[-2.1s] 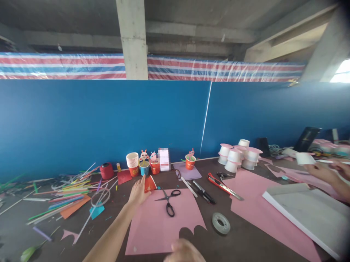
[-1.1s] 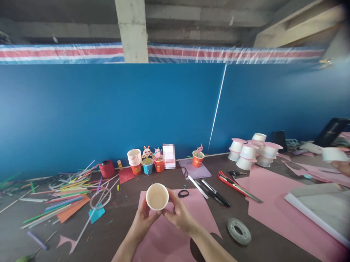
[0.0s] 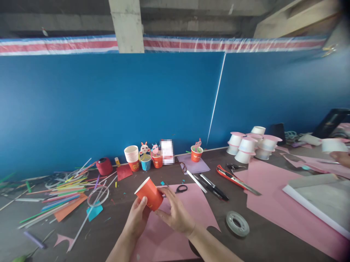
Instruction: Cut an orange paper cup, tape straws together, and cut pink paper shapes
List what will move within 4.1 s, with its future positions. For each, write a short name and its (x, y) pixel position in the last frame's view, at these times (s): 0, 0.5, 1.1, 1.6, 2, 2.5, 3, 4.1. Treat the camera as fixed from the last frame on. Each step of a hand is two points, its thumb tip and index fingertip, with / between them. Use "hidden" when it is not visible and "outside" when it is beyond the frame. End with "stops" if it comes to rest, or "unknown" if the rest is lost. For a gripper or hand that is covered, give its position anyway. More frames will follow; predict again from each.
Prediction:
orange paper cup: (149, 194) (150, 198) (157, 193) (152, 191) (152, 192) (149, 192) (148, 191) (150, 195)
black-handled scissors: (177, 190) (177, 190) (177, 190) (177, 190) (177, 190) (177, 190) (177, 190) (172, 195)
left hand: (145, 195)/(151, 190) (153, 202)/(149, 186) (154, 198)/(156, 188) (150, 198)/(154, 186) (150, 198)/(153, 186) (146, 192)/(153, 189) (143, 191)/(152, 188) (157, 204)/(148, 186)
right hand: (158, 210)/(157, 190) (161, 207)/(160, 190) (166, 193)/(162, 185) (162, 201)/(161, 187) (160, 208)/(160, 190) (162, 204)/(161, 192) (162, 202)/(160, 193) (174, 197)/(169, 186)

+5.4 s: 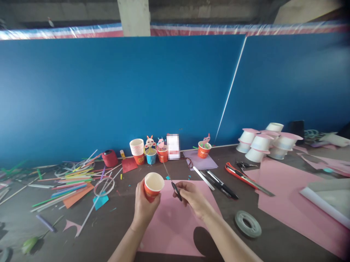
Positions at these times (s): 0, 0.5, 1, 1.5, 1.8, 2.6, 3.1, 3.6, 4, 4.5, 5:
orange paper cup: (153, 186) (152, 184) (154, 185) (153, 185) (154, 185) (154, 185) (156, 186) (148, 183) (143, 181) (147, 185) (148, 183)
black-handled scissors: (176, 191) (172, 197) (172, 197) (169, 196) (168, 199) (169, 197) (169, 195) (170, 196) (170, 198) (172, 192) (172, 199)
left hand: (158, 192)/(148, 179) (153, 191)/(147, 176) (155, 192)/(149, 179) (154, 192)/(149, 179) (154, 193)/(150, 179) (154, 192)/(149, 179) (156, 193)/(152, 180) (154, 190)/(147, 179) (149, 184)/(143, 175) (143, 189)/(148, 178) (153, 190)/(146, 175)
right hand: (175, 190)/(175, 193) (172, 198)/(176, 203) (172, 197)/(177, 203) (169, 197)/(174, 205) (169, 199)/(173, 204) (169, 196)/(173, 204) (170, 196)/(174, 204) (172, 196)/(175, 205) (172, 199)/(175, 204) (174, 194)/(176, 198) (174, 201)/(175, 205)

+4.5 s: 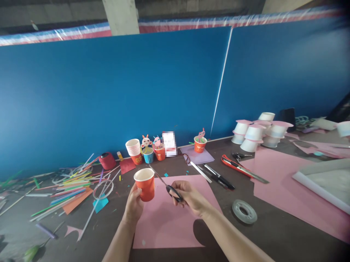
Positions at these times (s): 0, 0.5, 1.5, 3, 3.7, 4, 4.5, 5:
orange paper cup: (145, 184) (146, 182) (152, 186) stops
black-handled scissors: (168, 188) (168, 195) (175, 192) (171, 192) (170, 192) stops
left hand: (141, 188)/(146, 177) (151, 189)/(143, 175) (156, 191)/(146, 177) stops
right hand: (171, 191)/(174, 194) (171, 197)/(173, 201) (179, 194)/(182, 198) (173, 193)/(176, 197) (171, 193)/(175, 198) (171, 194)/(175, 199) stops

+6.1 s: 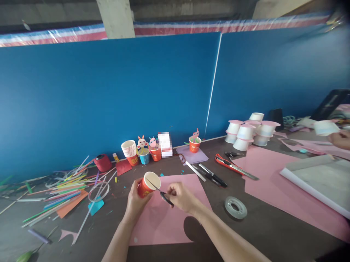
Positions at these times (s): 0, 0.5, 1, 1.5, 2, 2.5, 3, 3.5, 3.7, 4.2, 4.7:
right hand: (163, 195)/(169, 199) (163, 194)/(168, 199) (164, 193)/(167, 199) (165, 191)/(167, 198) (165, 191)/(167, 199) (166, 189)/(168, 198) (166, 191)/(168, 198) (164, 193)/(168, 198) (168, 189)/(169, 196) (167, 195)/(170, 196) (166, 194)/(171, 196)

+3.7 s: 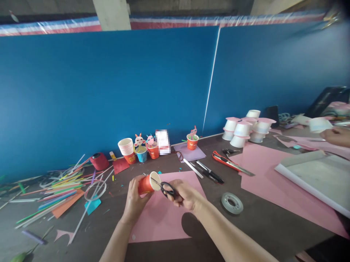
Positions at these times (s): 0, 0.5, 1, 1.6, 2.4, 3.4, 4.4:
orange paper cup: (149, 183) (149, 183) (149, 182) (143, 180) (148, 187) (131, 172) hidden
black-handled scissors: (163, 188) (161, 189) (161, 189) (176, 169) (181, 167) (182, 171) (182, 171)
left hand: (152, 189)/(146, 178) (152, 191)/(144, 178) (151, 190)/(144, 177) (148, 186)/(141, 174) (154, 194)/(143, 177) (137, 176)/(127, 166) unknown
right hand: (165, 187)/(167, 194) (164, 193)/(168, 193) (164, 191)/(169, 194) (177, 172)/(179, 174) (185, 173)/(187, 171) (179, 207)/(171, 199) (176, 219)/(171, 210)

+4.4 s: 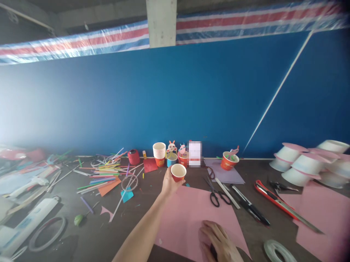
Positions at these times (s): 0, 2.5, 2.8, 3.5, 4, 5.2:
bunch of pink and orange straws: hidden (114, 145) (133, 161) (188, 208) stops

